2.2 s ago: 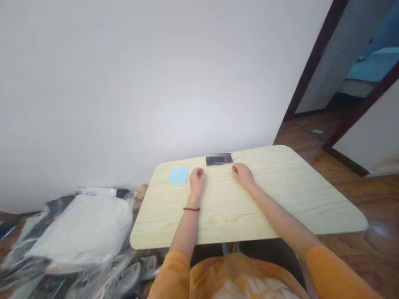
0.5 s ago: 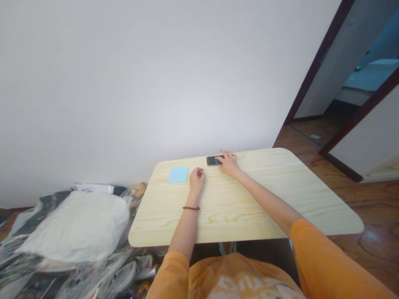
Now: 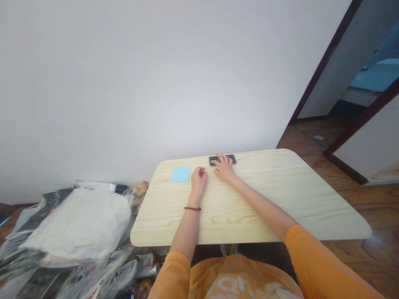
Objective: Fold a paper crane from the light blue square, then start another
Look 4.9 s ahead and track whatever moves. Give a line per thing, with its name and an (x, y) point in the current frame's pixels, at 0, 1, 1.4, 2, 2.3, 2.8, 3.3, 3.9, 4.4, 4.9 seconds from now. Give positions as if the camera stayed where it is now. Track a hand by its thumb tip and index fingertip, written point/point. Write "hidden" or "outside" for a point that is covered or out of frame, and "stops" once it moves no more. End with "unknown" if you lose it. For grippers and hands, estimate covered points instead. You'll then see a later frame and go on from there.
light blue origami paper: (180, 174) (180, 174) (181, 173) (180, 173) (178, 173) (201, 156) (228, 161) (231, 167) stops
left hand: (204, 173)/(205, 170) (205, 173)/(205, 173) (193, 176)/(185, 169) (187, 177)/(183, 177) (182, 175)/(183, 177) (193, 159)/(193, 160) (220, 163)/(217, 166) (230, 174)/(226, 166) (231, 170)/(228, 167) (230, 169)/(226, 168)
right hand: (216, 169)/(211, 163) (230, 173)/(227, 173) (227, 173)/(224, 173) (211, 174)/(208, 174) (211, 175)/(208, 174) (213, 166)/(213, 160) (237, 170)/(230, 163) (237, 168)/(237, 167) (237, 167)/(238, 166) (235, 169)/(235, 165)

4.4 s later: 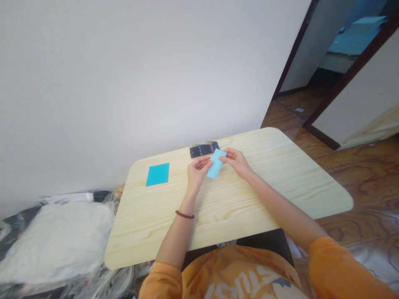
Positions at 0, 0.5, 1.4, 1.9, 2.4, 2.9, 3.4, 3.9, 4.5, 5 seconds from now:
light blue origami paper: (216, 164) (215, 162) (218, 169) stops
right hand: (219, 158)/(221, 155) (217, 160)/(217, 155) (217, 160)/(216, 159) (217, 161)/(216, 160) (217, 161)/(217, 161) (218, 162)/(218, 162) (218, 164)/(216, 165) (218, 165)/(217, 165) (217, 162)/(218, 162) (218, 161)/(219, 161)

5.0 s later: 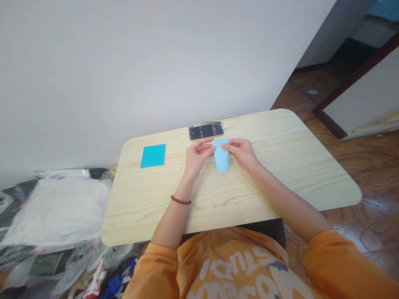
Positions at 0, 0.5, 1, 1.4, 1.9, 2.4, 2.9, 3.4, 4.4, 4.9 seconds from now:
light blue origami paper: (221, 155) (216, 152) (218, 152) (218, 152) (218, 152) (217, 151) (217, 151) stops
left hand: (216, 148)/(212, 141) (210, 145)/(198, 150) (212, 145)/(200, 151) (212, 145)/(200, 150) (211, 145)/(201, 150) (212, 145)/(202, 141) (211, 144)/(200, 147) (209, 144)/(208, 139) (211, 146)/(209, 138) (211, 146)/(209, 138)
right hand: (221, 145)/(222, 145) (216, 152)/(216, 152) (217, 152)/(216, 152) (218, 152)/(217, 152) (218, 153)/(219, 153) (217, 153)/(219, 153) (216, 154)/(216, 152) (214, 157)/(214, 156) stops

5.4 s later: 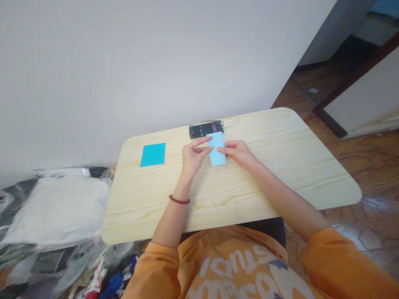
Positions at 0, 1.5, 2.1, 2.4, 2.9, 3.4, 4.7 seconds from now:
light blue origami paper: (216, 149) (210, 143) (220, 154) (222, 155) (221, 153) (216, 149) (210, 146)
left hand: (214, 148)/(211, 138) (207, 143)/(200, 136) (218, 153)/(215, 142) (222, 153)/(217, 144) (218, 151)/(213, 142) (212, 147)/(206, 139) (207, 144)/(206, 139)
right hand: (217, 150)/(218, 151) (216, 145)/(224, 157) (221, 138)/(226, 144) (225, 136)/(231, 146) (222, 140)/(229, 149) (218, 143)/(226, 151) (216, 148)/(217, 149)

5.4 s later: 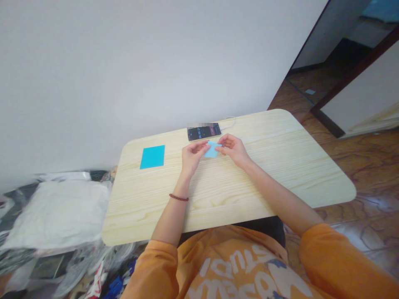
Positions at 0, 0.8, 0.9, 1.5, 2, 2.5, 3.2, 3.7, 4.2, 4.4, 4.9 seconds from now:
left hand: (211, 146)/(208, 142) (210, 146)/(208, 145) (210, 146)/(208, 145) (210, 145)/(208, 145) (208, 144)/(206, 144) (206, 144)/(204, 145) (204, 144)/(202, 145) (209, 146)/(208, 146) (214, 147)/(212, 148) (213, 147)/(210, 147) (202, 142)/(201, 144)
right hand: (215, 149)/(220, 144) (216, 146)/(217, 146) (216, 146)/(217, 146) (216, 146)/(217, 145) (218, 142)/(219, 145) (215, 143)/(221, 151) (214, 144)/(220, 151) (215, 145)/(219, 149) (215, 146)/(218, 147) (215, 146)/(217, 147) (218, 143)/(219, 144)

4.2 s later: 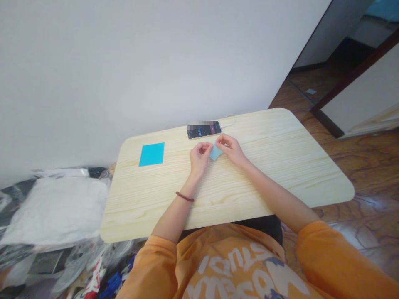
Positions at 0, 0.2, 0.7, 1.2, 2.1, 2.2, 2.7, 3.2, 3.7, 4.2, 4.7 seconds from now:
light blue origami paper: (215, 152) (214, 151) (208, 147) (211, 150) (216, 152) (218, 150) (219, 145) (217, 147) (208, 145) (208, 146) (214, 142)
left hand: (214, 146)/(212, 146) (213, 145)/(210, 145) (202, 140)/(201, 142) (209, 144)/(208, 144) (213, 148)/(212, 149) (213, 148)/(212, 149) (210, 144)/(208, 144) (211, 144)/(208, 143) (203, 144)/(201, 142) (203, 143)/(205, 141) (207, 143)/(211, 141)
right hand: (215, 144)/(218, 145) (216, 144)/(217, 146) (219, 141)/(219, 143) (214, 145)/(215, 147) (215, 143)/(216, 145) (217, 141)/(218, 143) (222, 135)/(223, 138) (219, 137)/(220, 141) (210, 153)/(211, 140) (212, 145)/(212, 141) (217, 140)/(214, 138)

